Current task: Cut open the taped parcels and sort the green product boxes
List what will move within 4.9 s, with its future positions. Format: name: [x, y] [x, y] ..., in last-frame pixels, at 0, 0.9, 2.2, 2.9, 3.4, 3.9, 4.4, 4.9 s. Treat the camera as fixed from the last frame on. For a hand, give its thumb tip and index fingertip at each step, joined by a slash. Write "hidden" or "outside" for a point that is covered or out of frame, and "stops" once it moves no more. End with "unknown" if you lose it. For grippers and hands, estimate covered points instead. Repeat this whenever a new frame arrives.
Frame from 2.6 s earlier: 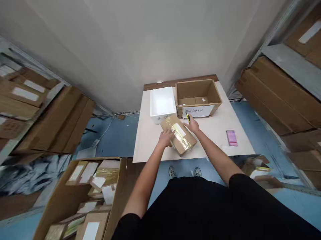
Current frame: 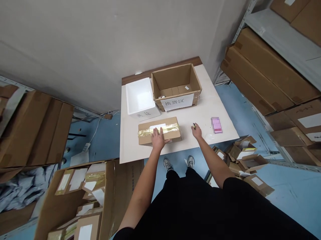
large taped cardboard parcel: [159, 131] [152, 132] [156, 131] [152, 134] [152, 133] [152, 137] [155, 133] [146, 137]
green product box: hidden hidden hidden [147, 138] [147, 138] [147, 138] [147, 138] [142, 141]
crumpled clear plastic wrap: hidden hidden hidden [147, 130] [147, 130] [147, 130] [144, 130] [138, 133]
left hand: [171, 139]/[160, 127] [147, 137]/[143, 130] [155, 137]/[144, 129] [140, 140]/[143, 137] [141, 142]/[143, 136] [151, 157]/[150, 148] [154, 154]/[154, 153] [147, 159]/[148, 156]
right hand: [190, 127]/[192, 124] [152, 118]/[159, 110] [152, 128]/[160, 117] unknown

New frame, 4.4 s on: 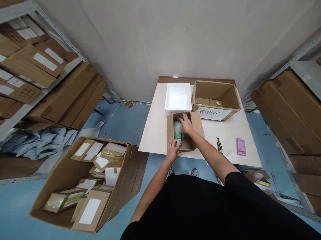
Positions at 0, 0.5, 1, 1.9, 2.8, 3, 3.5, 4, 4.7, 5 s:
large taped cardboard parcel: [184, 132] [175, 133] [160, 131] [162, 130] [157, 129] [157, 130] [158, 127] stops
green product box: [178, 134] [170, 136] [157, 135] [160, 134] [163, 120] [180, 123] [207, 134] [204, 132] [199, 133] [200, 134]
crumpled clear plastic wrap: [178, 126] [169, 127] [158, 129] [161, 126] stops
left hand: [180, 152]/[180, 150] [172, 153]/[173, 151] [166, 151]/[167, 149] [165, 151]/[167, 150] [162, 149]/[161, 146] [168, 147]/[166, 137] [204, 139]/[205, 130] [203, 138]/[201, 130] [194, 132]/[196, 131] [199, 137]/[199, 129]
right hand: [181, 126]/[179, 119] [169, 131]/[168, 122] [153, 140]/[154, 128] [161, 137]/[160, 129] [170, 129]/[167, 118] [186, 131]/[183, 120] [209, 137]/[204, 126] [203, 137]/[206, 126] [205, 134]/[205, 131] [204, 135]/[202, 133]

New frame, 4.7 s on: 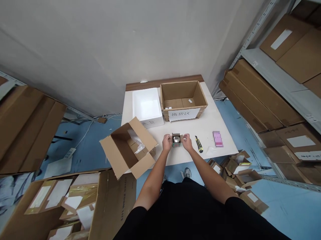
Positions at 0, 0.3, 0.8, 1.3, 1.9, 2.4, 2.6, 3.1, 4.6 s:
green product box: [176, 139] [177, 140] [176, 141] [176, 143] [177, 148] [177, 148] [177, 148] [177, 148] [176, 140]
pale green bottle with silver lid: [176, 139] [177, 140] [176, 140] [181, 131] [173, 129] [172, 125] [172, 126] [175, 127] [176, 139]
left hand: [170, 139]/[172, 138] [176, 144]/[175, 134] [177, 146]/[176, 137] [177, 145]/[172, 129] [174, 125]/[160, 108] [176, 123]/[158, 104] [176, 123]/[158, 104] [178, 120]/[170, 110] unknown
right hand: [182, 139]/[182, 135] [181, 140]/[179, 138] [175, 144]/[177, 139] [180, 126]/[186, 121] [173, 142]/[177, 117] [171, 140]/[181, 116] [171, 139]/[182, 117] [173, 140]/[181, 120] [181, 141]/[180, 142]

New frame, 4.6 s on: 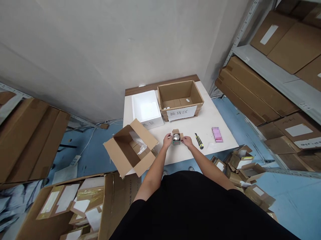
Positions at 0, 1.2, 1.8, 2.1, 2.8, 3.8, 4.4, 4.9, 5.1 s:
green product box: [176, 138] [176, 139] [176, 139] [176, 139] [175, 131] [172, 95] [184, 103] hidden hidden
crumpled clear plastic wrap: [139, 143] [139, 143] [139, 143] [139, 143] [139, 143] [139, 143] [139, 143] [135, 148] [136, 145]
right hand: [181, 138]/[181, 140] [179, 140]/[179, 137] [180, 139]/[181, 138] [178, 141]/[180, 137] [177, 132]/[178, 128] [172, 98]/[173, 94] [162, 106]/[163, 99] [127, 141]/[126, 132] [137, 152]/[135, 141]

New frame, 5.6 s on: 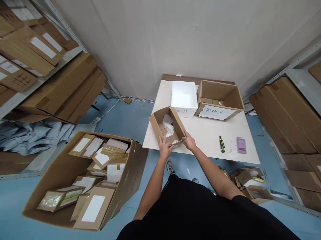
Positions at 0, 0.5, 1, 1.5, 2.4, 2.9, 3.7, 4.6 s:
large taped cardboard parcel: [169, 127] [211, 139] [304, 187] [292, 209] hidden hidden hidden hidden
crumpled clear plastic wrap: [168, 127] [207, 136] [290, 181] hidden hidden hidden hidden hidden
left hand: [174, 146]/[172, 147] [211, 161]/[209, 162] [282, 197]/[280, 196] [287, 192]/[296, 188] [141, 146]/[139, 138] [94, 172]/[85, 168] [102, 203]/[89, 216] [99, 204]/[84, 222]
right hand: [182, 143]/[181, 142] [220, 162]/[220, 162] [290, 210]/[289, 207] [302, 205]/[317, 204] [158, 139]/[157, 129] [107, 157]/[99, 148] [112, 182]/[105, 177] [112, 185]/[105, 179]

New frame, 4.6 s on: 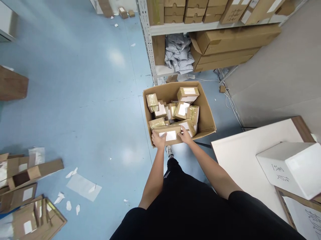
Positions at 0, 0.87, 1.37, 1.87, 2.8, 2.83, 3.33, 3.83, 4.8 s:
yellow and black utility knife: [262, 234] [262, 234] [262, 234] [262, 234] [257, 224] [257, 223] [277, 209] [273, 198] hidden
small cardboard parcel with white label: [169, 135] [269, 195] [264, 189] [265, 188] [267, 194] [267, 193] [268, 193] [266, 188] [268, 194]
left hand: [165, 133]/[152, 129] [246, 175]/[249, 163] [248, 173]/[247, 166] [256, 178]/[260, 169] [249, 181]/[258, 170] [249, 182]/[258, 170] [251, 186]/[261, 174] stops
right hand: [179, 134]/[179, 125] [267, 201]/[273, 195] [250, 197]/[253, 195] [247, 194]/[252, 191] [251, 223]/[258, 224] [251, 223]/[259, 223] [271, 204]/[271, 202] [268, 194]/[268, 193] unknown

